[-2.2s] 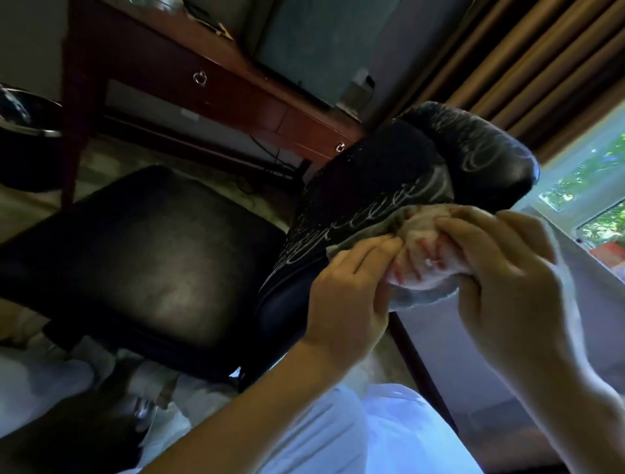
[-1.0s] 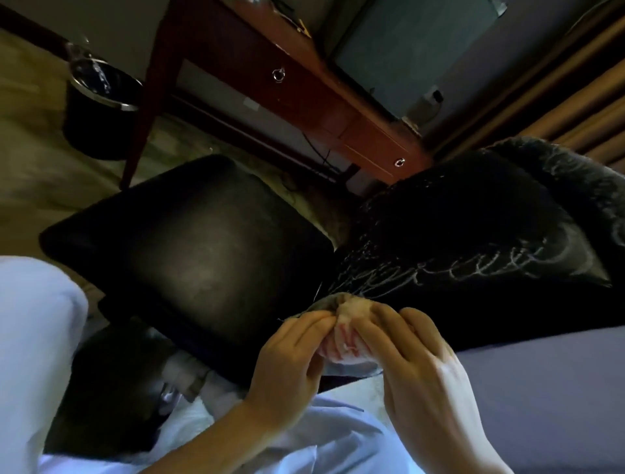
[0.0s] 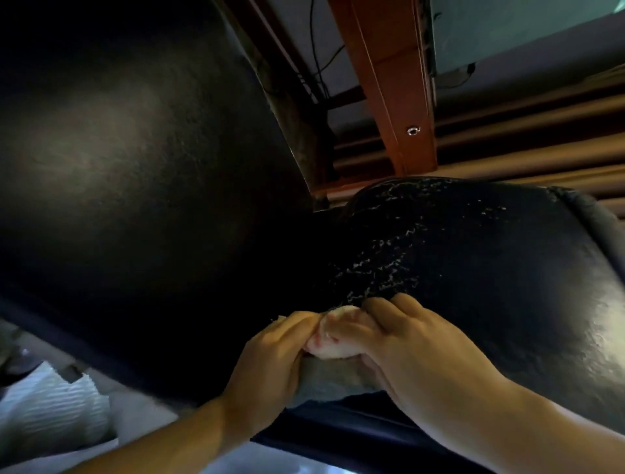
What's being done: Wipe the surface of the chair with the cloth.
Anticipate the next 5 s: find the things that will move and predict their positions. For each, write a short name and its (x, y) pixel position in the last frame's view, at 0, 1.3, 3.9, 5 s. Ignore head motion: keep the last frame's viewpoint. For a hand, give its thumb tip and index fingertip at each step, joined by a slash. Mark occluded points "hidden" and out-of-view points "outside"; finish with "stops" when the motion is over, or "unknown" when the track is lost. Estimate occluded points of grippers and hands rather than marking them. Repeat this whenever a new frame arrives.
red-striped white and grey cloth: (334, 352) (352, 226) hidden (384, 347)
black leather swivel chair: (308, 264) (308, 264) (291, 439) (350, 269)
left hand: (322, 340)/(337, 327) (339, 232)/(341, 225) unknown
right hand: (364, 401)/(326, 343) (371, 223)/(349, 208) unknown

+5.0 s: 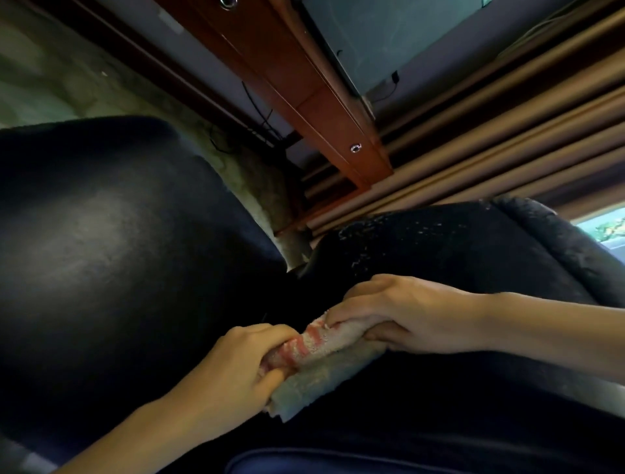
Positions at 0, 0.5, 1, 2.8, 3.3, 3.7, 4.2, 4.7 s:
red-striped white and grey cloth: (322, 360) (522, 418) (451, 347) (359, 238) (398, 252) (433, 266) (366, 147) (381, 178)
left hand: (285, 368)/(312, 352) (464, 412)/(488, 369) (417, 343)/(433, 320) (340, 240)/(346, 234) unknown

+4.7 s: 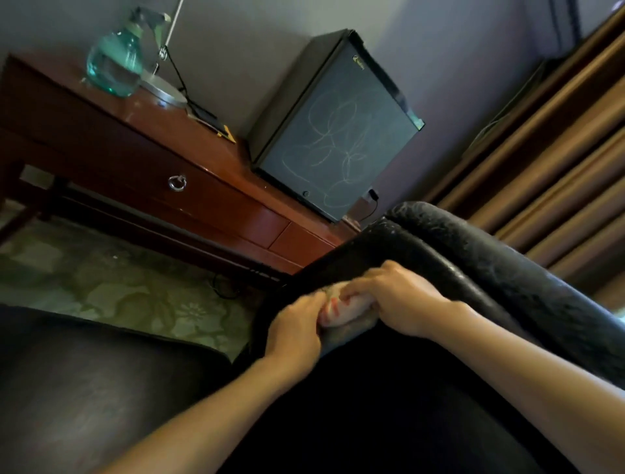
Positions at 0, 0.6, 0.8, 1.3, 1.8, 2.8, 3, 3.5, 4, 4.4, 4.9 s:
red-striped white and grey cloth: (342, 313) outside outside (435, 302) (365, 214) outside outside (539, 295) (410, 198) (386, 186) (511, 267)
left hand: (313, 320)/(327, 299) outside outside (407, 306)/(421, 282) (337, 222)/(356, 210) outside outside (489, 306)/(515, 295) (382, 207)/(396, 188) (361, 199)/(372, 183) (479, 275)/(494, 261)
right hand: (360, 305)/(338, 291) outside outside (459, 283)/(427, 262) (383, 202)/(368, 187) outside outside (601, 290)/(538, 263) (440, 195)/(409, 181) (411, 185)/(389, 169) (554, 271)/(513, 245)

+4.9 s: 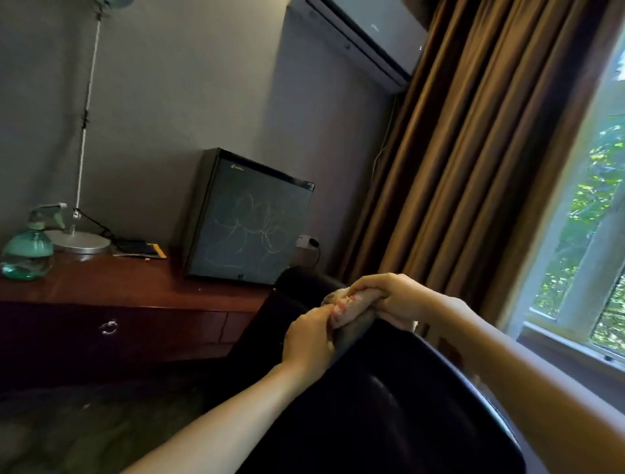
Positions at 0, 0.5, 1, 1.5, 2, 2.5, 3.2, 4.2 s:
red-striped white and grey cloth: (352, 313) (469, 447) outside outside outside outside outside hidden
black leather swivel chair: (347, 415) (347, 415) (347, 415) outside outside outside outside hidden
left hand: (330, 329)/(341, 312) (435, 459)/(448, 437) outside outside outside/(364, 455) outside outside unknown
right hand: (379, 305)/(348, 295) (535, 460)/(468, 416) outside outside outside/(411, 453) outside outside unknown

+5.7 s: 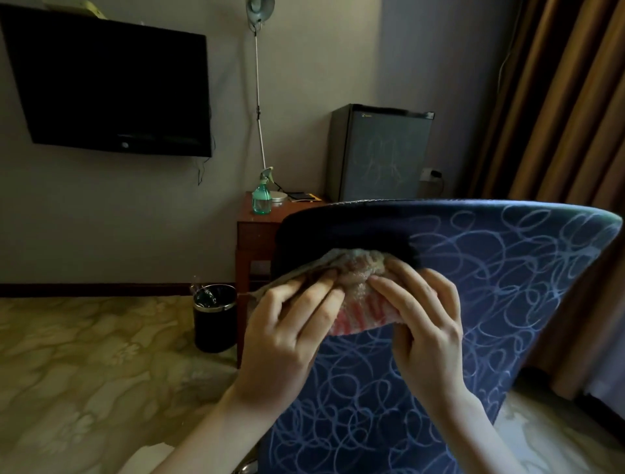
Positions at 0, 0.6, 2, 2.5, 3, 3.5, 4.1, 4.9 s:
red-striped white and grey cloth: (353, 291) (343, 315) (290, 305) (288, 304) (274, 346) (282, 291) (294, 326) (266, 256)
left hand: (321, 306)/(334, 284) (313, 332)/(326, 308) (268, 319)/(271, 295) (264, 320)/(270, 297) (254, 362)/(259, 338) (253, 309)/(258, 284) (274, 341)/(279, 319) (235, 271)/(240, 242)
right hand: (402, 295)/(379, 271) (398, 321)/(370, 298) (351, 310)/(320, 286) (350, 312)/(318, 288) (330, 353)/(296, 331) (347, 304)/(311, 278) (351, 332)/(318, 314) (325, 272)/(285, 245)

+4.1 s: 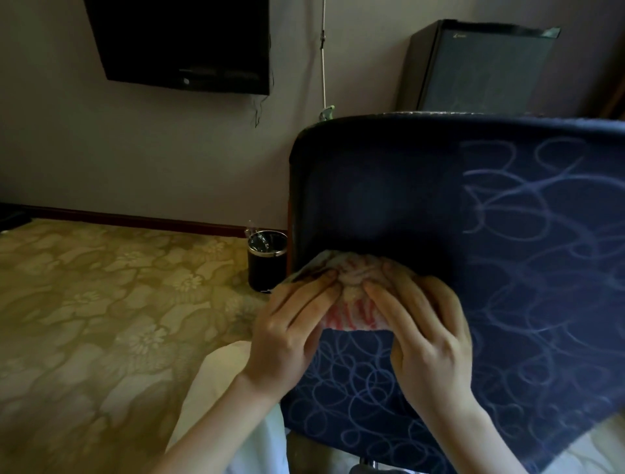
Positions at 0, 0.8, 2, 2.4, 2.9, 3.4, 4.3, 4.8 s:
red-striped white and grey cloth: (352, 290) (330, 203) (368, 306) (559, 172) (439, 307) (456, 321) (411, 349) outside
left hand: (327, 303)/(334, 279) (288, 219)/(296, 182) (332, 317)/(342, 291) (502, 193)/(524, 157) (408, 311)/(422, 297) (414, 321)/(440, 302) (394, 349)/(414, 342) outside
right hand: (422, 308)/(381, 280) (419, 233)/(358, 187) (446, 340)/(404, 300) outside/(617, 153) (496, 334)/(469, 294) (531, 357)/(487, 306) (437, 360)/(416, 338) outside

